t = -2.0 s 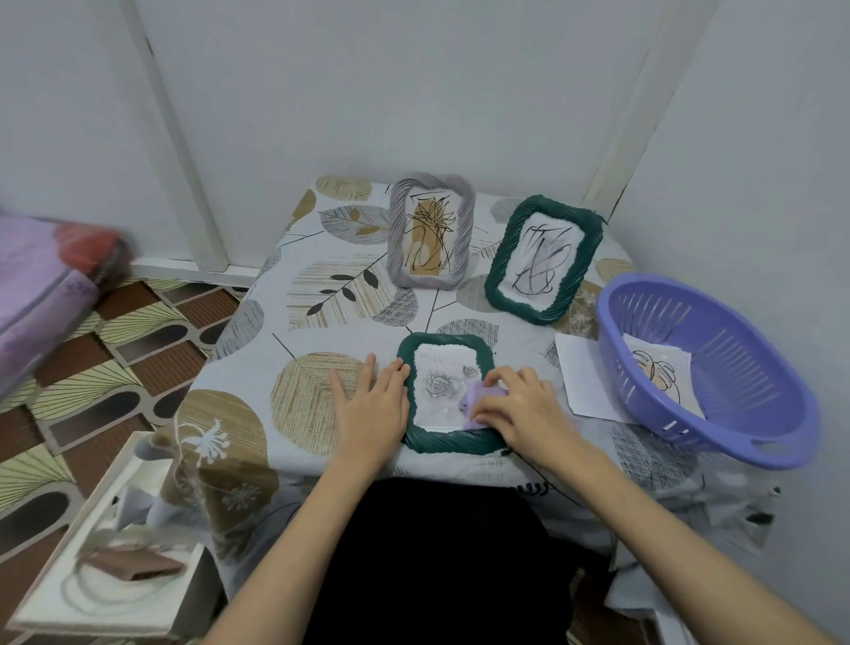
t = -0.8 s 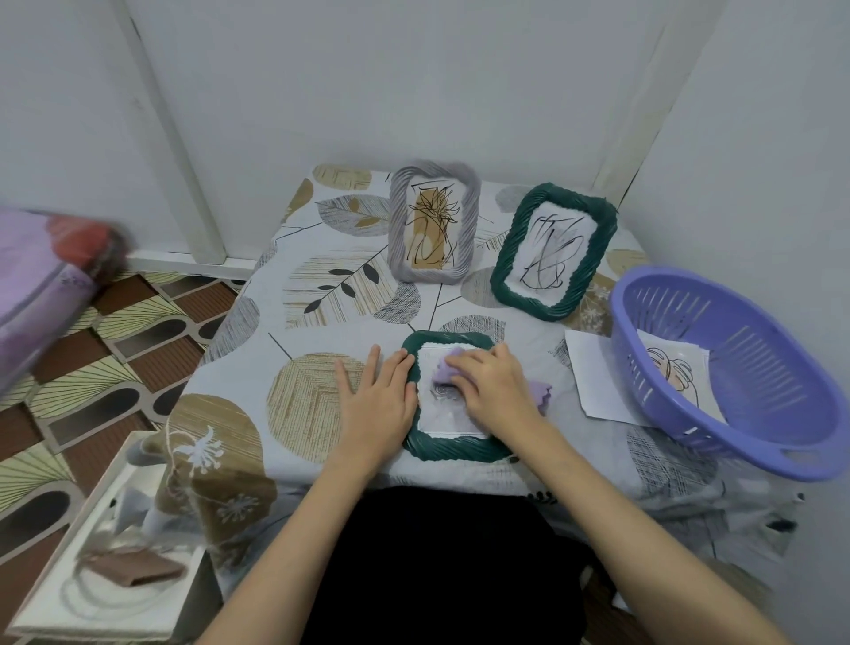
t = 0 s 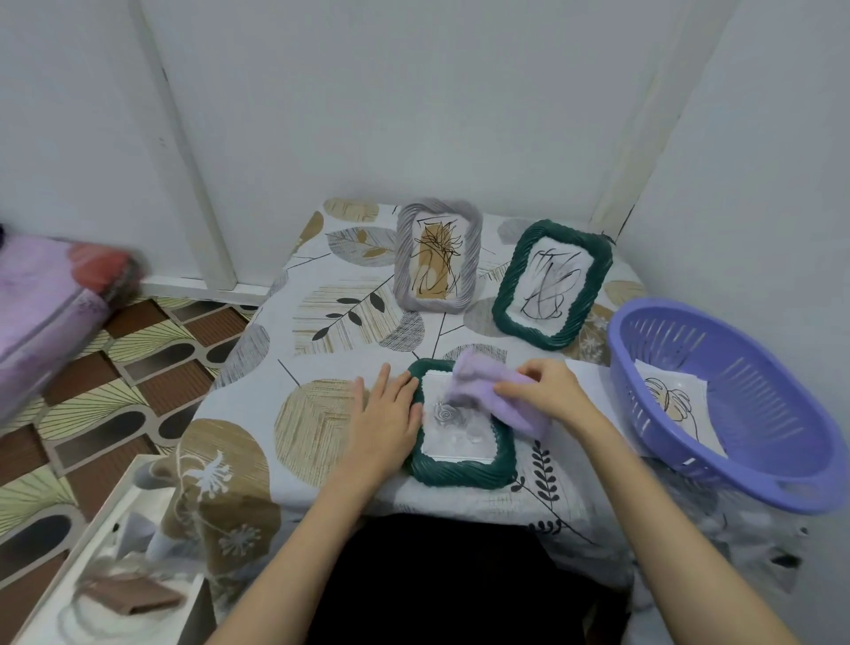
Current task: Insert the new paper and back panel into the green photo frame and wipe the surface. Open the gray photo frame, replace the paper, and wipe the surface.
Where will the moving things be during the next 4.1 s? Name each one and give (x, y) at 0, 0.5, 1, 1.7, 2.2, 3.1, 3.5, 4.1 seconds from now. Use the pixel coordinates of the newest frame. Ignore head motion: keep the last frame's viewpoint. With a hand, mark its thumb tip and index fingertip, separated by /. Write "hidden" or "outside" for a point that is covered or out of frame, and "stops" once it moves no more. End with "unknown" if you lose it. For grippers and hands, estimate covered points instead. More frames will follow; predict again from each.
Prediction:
green photo frame with rose sketch: (460, 424) (460, 424) (455, 417) (443, 382) (335, 285) (322, 265) stops
purple cleaning cloth: (494, 391) (371, 393) (336, 418) (314, 421) stops
left hand: (423, 398)/(420, 384) (343, 367)/(349, 370) (327, 385)/(326, 360) (408, 382)/(392, 306) (306, 294)/(290, 227) (302, 304)/(269, 250) (312, 306)/(274, 255) (417, 284)/(405, 232)
right hand: (494, 387)/(510, 391) (485, 384)/(494, 396) (487, 396)/(502, 399) (477, 362)/(503, 300) (369, 272)/(368, 216) (371, 305)/(373, 259) (377, 307)/(374, 258) (462, 295)/(480, 238)

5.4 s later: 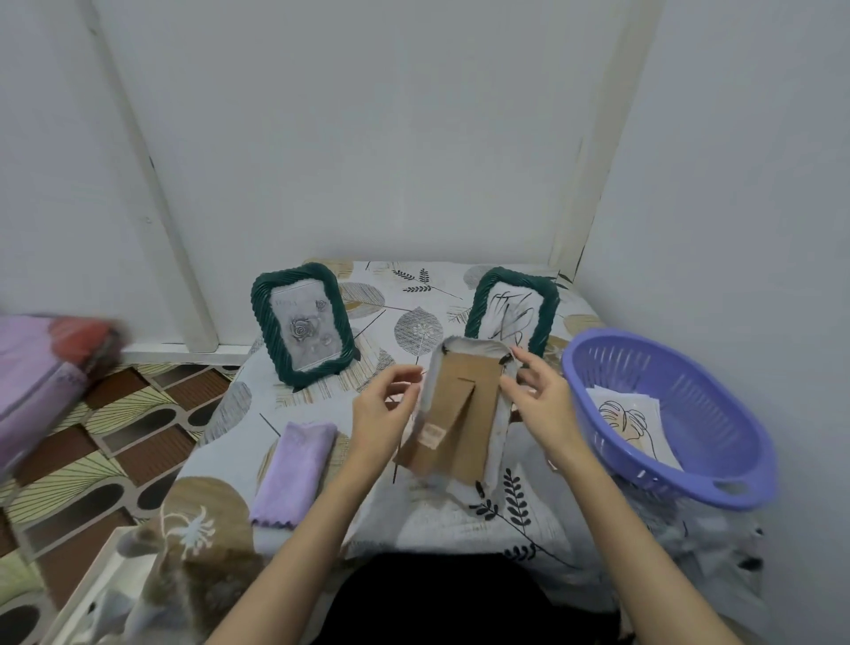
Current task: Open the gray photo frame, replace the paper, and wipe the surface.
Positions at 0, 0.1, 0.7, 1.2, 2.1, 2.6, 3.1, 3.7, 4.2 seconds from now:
gray photo frame: (461, 415) (449, 442) (432, 479) (432, 473) (432, 465) (430, 472) (430, 452) (432, 453) (433, 458)
brown cardboard back panel: (456, 416) (446, 439) (432, 479) (432, 476) (431, 469) (430, 470) (431, 443) stops
left hand: (416, 386)/(423, 370) (411, 394)/(405, 366) (396, 418)/(392, 399) (400, 413)/(401, 400) (415, 425)/(407, 418) (425, 499)/(408, 433) (424, 512)/(415, 465) (410, 511)/(398, 486) (416, 512)/(411, 495)
right hand: (502, 375)/(508, 340) (492, 393)/(490, 359) (466, 421)/(465, 403) (462, 414)/(458, 401) (453, 423)/(453, 408) (441, 499)/(452, 450) (455, 513)/(464, 465) (469, 499)/(469, 475) (470, 502)/(467, 488)

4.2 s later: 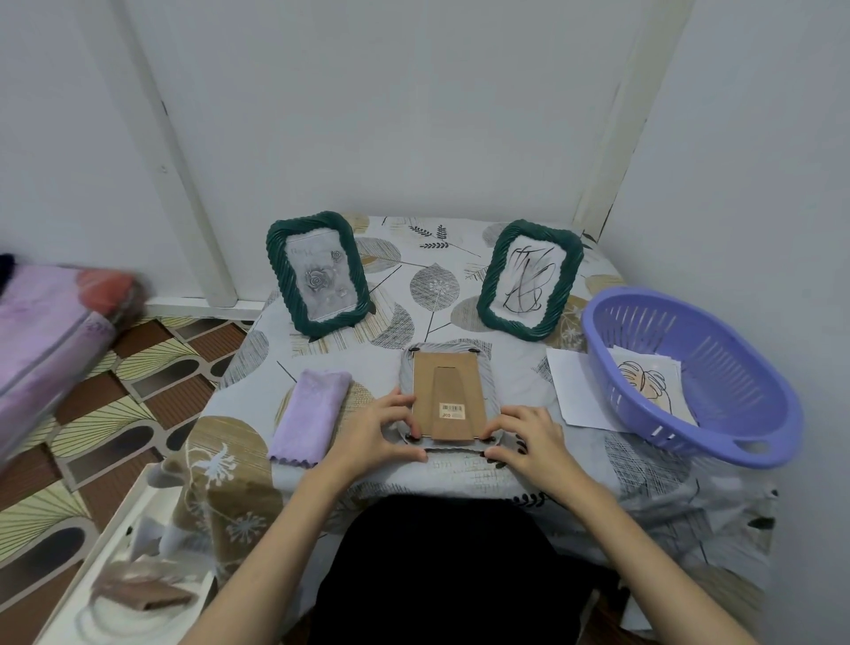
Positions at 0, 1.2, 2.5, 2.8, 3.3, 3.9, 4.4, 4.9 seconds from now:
gray photo frame: (448, 396) (476, 403) stops
brown cardboard back panel: (446, 395) (453, 390) (398, 392) (400, 386) (387, 389) stops
paper with ochre plant drawing: hidden hidden (480, 399) (480, 399) (477, 399) (479, 398) (513, 354) (563, 349)
left hand: (428, 458)/(423, 440) (458, 438)/(434, 370) (411, 422)/(396, 379) (425, 400)/(409, 380) (459, 439)/(442, 387) (464, 427)/(445, 389) (488, 372)/(485, 335) (532, 357)/(536, 321)
right hand: (482, 450)/(479, 437) (462, 437)/(469, 409) (528, 405)/(521, 392) (505, 397)/(515, 393) (497, 401)/(513, 410) (501, 400)/(511, 406) (534, 364)/(545, 364) (630, 373)/(624, 344)

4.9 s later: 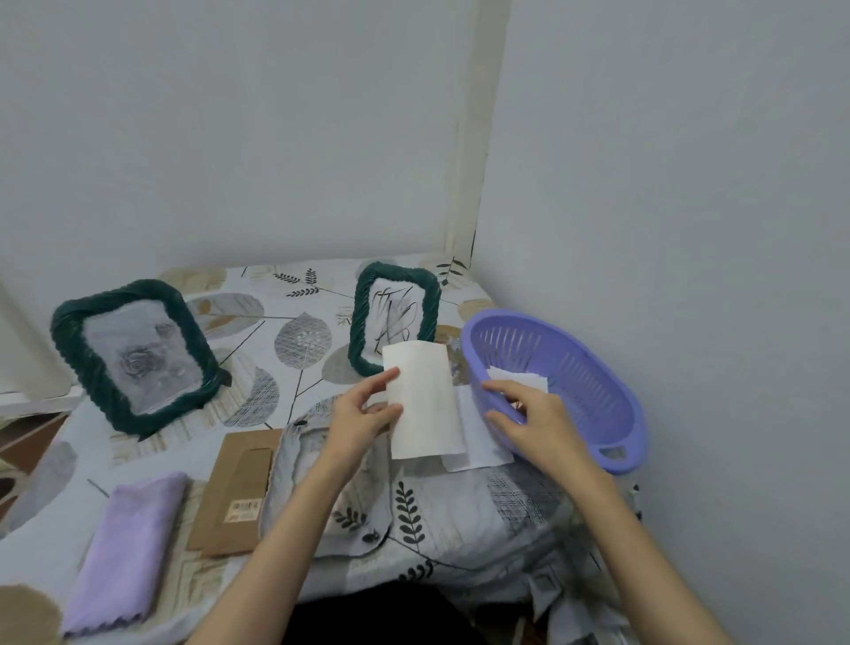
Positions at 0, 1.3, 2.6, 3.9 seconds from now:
paper with ochre plant drawing: (424, 399) (457, 436) stops
paper with monstera leaf drawing: (521, 384) (516, 408) (366, 406) (341, 483)
left hand: (398, 410)/(398, 370) (481, 401)/(463, 362) (346, 414)/(342, 364) (320, 525)/(312, 469)
right hand: (491, 411)/(481, 382) (532, 432)/(550, 406) (379, 420)/(381, 388) (391, 480)/(380, 459)

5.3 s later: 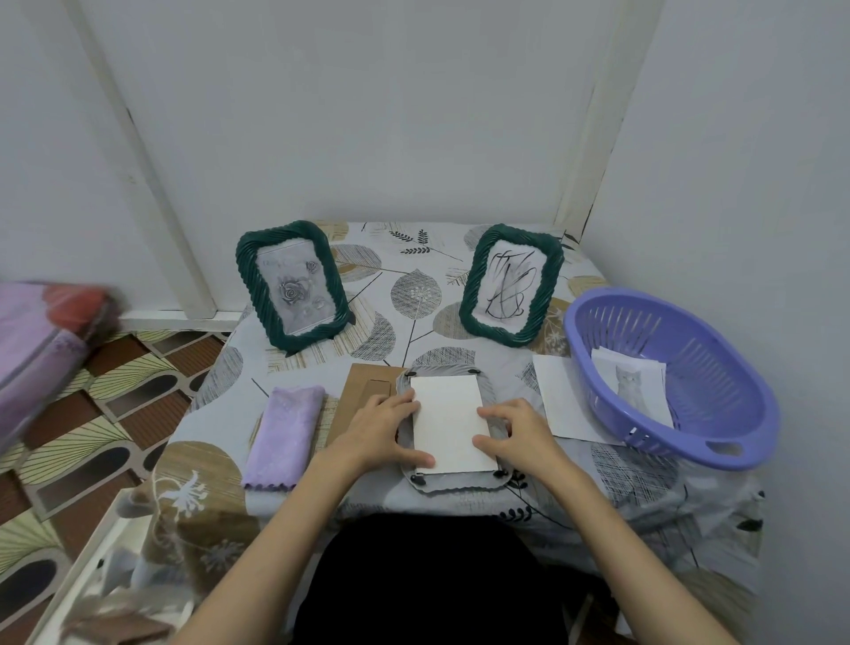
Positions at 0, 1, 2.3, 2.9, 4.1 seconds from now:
brown cardboard back panel: (364, 399) (364, 399) (405, 361) (458, 414) (457, 422)
left hand: (433, 461)/(419, 397) (426, 460)/(418, 399) (423, 368)/(387, 347) (443, 442)/(426, 390) (441, 452)/(421, 388)
right hand: (477, 434)/(481, 404) (481, 439)/(477, 408) (494, 392)/(495, 372) (481, 436)/(491, 396) (488, 454)/(490, 402)

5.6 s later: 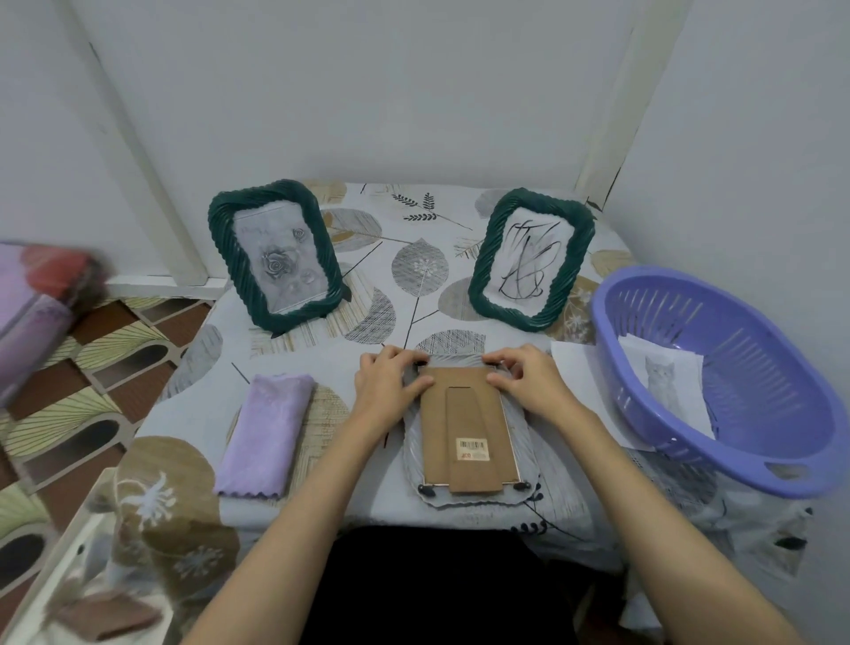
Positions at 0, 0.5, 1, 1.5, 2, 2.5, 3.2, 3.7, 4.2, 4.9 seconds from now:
gray photo frame: (469, 431) (469, 431) (469, 431) (469, 431) (469, 431) (469, 431) (469, 431) (464, 434) (495, 368) (433, 418)
left hand: (432, 374)/(427, 352) (432, 375)/(428, 362) (451, 385)/(433, 354) (442, 487)/(443, 436) (438, 502)/(441, 436) (435, 507)/(442, 436) (434, 489)/(441, 439) (448, 467)/(422, 407) (433, 361)/(439, 348) (425, 446)/(386, 380)
right hand: (487, 373)/(482, 353) (488, 377)/(484, 362) (503, 390)/(499, 367) (512, 487)/(508, 460) (512, 486)/(508, 462) (516, 476)/(510, 464) (513, 472)/(510, 464) (515, 468)/(506, 435) (488, 400)/(475, 380) (458, 477)/(484, 419)

